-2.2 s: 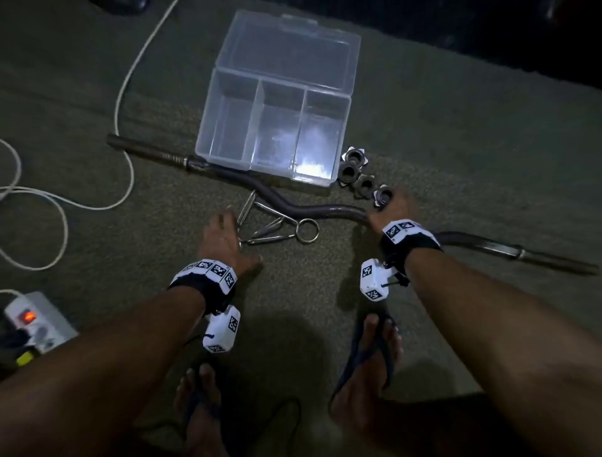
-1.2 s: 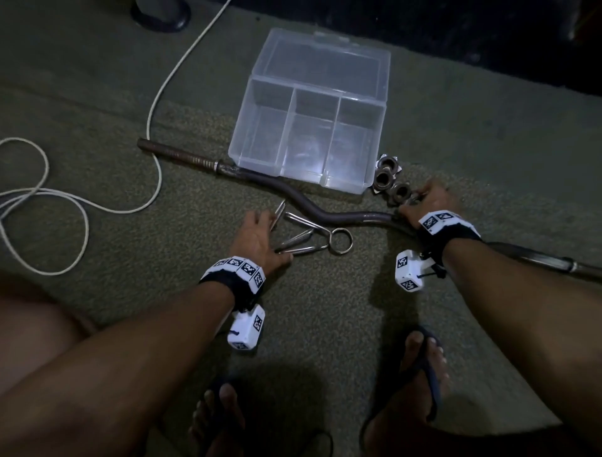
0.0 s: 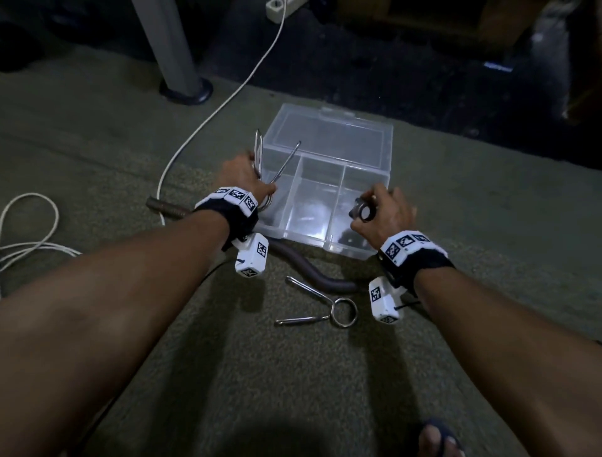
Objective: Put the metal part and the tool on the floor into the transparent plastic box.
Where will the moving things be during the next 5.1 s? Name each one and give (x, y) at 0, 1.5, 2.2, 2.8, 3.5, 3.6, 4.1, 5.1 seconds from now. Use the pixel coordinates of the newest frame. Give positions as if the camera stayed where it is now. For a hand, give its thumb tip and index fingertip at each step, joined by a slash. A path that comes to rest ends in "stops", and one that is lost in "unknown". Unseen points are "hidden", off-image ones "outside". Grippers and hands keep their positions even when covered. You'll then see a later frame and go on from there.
metal spring clip: (269, 173) (267, 201) stops
metal spring clip: (320, 307) (312, 311) (276, 180) (278, 179) (273, 181) stops
star-shaped metal collar nut: (364, 210) (349, 232) stops
star-shaped metal collar nut: hidden (401, 257) (345, 217) stops
star-shaped metal collar nut: (393, 231) (393, 231) (393, 231) (393, 231) (395, 228) (400, 230) (425, 248) (363, 196)
left hand: (278, 187)/(257, 167) (299, 339)/(294, 296) (289, 194)/(251, 182) (298, 199)/(272, 185) (397, 252)/(402, 235) (397, 247)/(401, 235) (402, 259)/(395, 254) (372, 236)/(366, 216)
right hand: (354, 223)/(366, 203) (394, 272)/(404, 254) (341, 229)/(343, 207) (426, 226)/(427, 216) (401, 247)/(387, 224) (407, 249)/(399, 230) (432, 262)/(426, 238) (365, 193)/(362, 175)

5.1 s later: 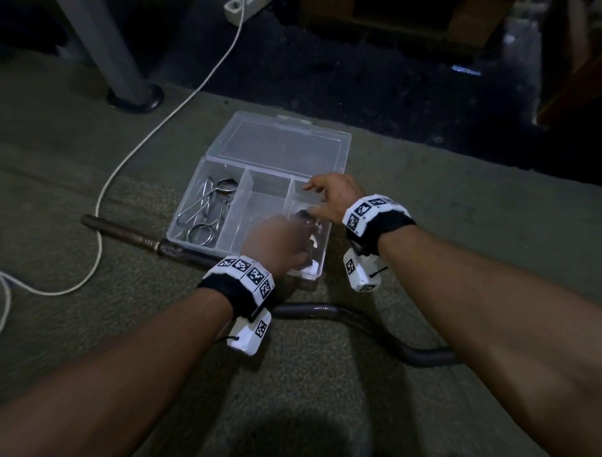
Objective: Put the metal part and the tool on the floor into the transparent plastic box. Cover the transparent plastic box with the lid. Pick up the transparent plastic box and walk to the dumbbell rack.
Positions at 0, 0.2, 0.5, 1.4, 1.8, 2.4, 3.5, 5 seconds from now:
left hand: (312, 258)/(308, 235) (296, 216)/(290, 201) (229, 143)/(223, 142) (158, 95)/(193, 130) (191, 221)/(190, 177) (211, 230)/(188, 186) unknown
right hand: (306, 210)/(306, 190) (340, 163)/(340, 154) (348, 143)/(352, 148) (381, 134)/(344, 159) (281, 237)/(323, 208) (288, 232)/(338, 212) unknown

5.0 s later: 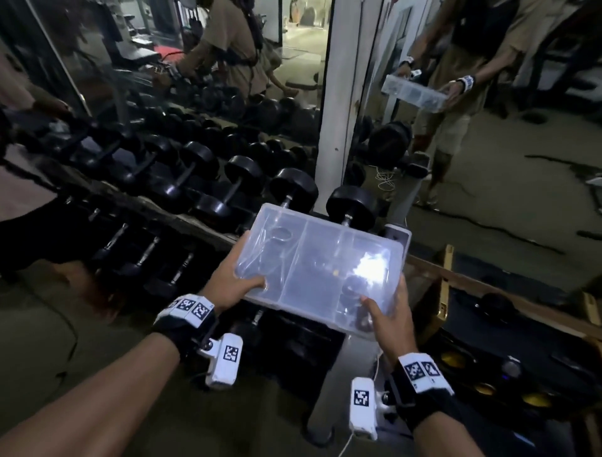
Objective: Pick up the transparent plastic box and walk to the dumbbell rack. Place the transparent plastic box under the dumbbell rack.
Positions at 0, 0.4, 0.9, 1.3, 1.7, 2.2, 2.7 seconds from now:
transparent plastic box with hinged lid: (318, 269) (328, 195) (313, 212) (269, 281) (260, 344) (288, 313) (316, 320)
left hand: (265, 284)/(256, 232) (283, 205)/(281, 165) (269, 226)/(261, 191) (215, 300)/(214, 253) (219, 358)/(221, 313) (255, 327)/(252, 294) (286, 334)/(279, 305)
right hand: (364, 297)/(395, 267) (363, 217)/(389, 195) (348, 239)/(374, 215) unknown

